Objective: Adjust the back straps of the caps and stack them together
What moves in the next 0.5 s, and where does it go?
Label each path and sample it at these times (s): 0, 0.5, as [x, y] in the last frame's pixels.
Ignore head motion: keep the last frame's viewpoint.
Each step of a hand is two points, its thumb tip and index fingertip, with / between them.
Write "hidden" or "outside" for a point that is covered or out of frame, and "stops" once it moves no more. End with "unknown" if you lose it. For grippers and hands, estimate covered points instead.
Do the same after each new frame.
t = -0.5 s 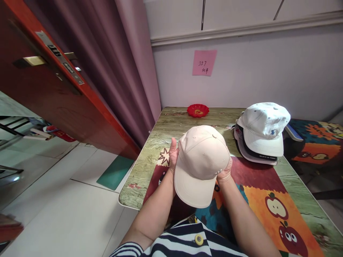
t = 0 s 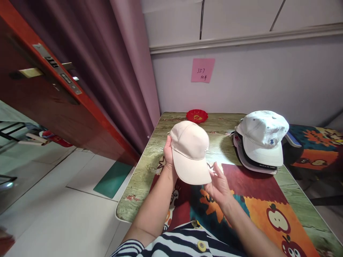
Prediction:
beige baseball cap: [190, 150] [234, 113]
left hand: [171, 134]/[184, 131] [196, 168]/[197, 167]
right hand: [211, 161]/[204, 161] [257, 128]/[258, 120]

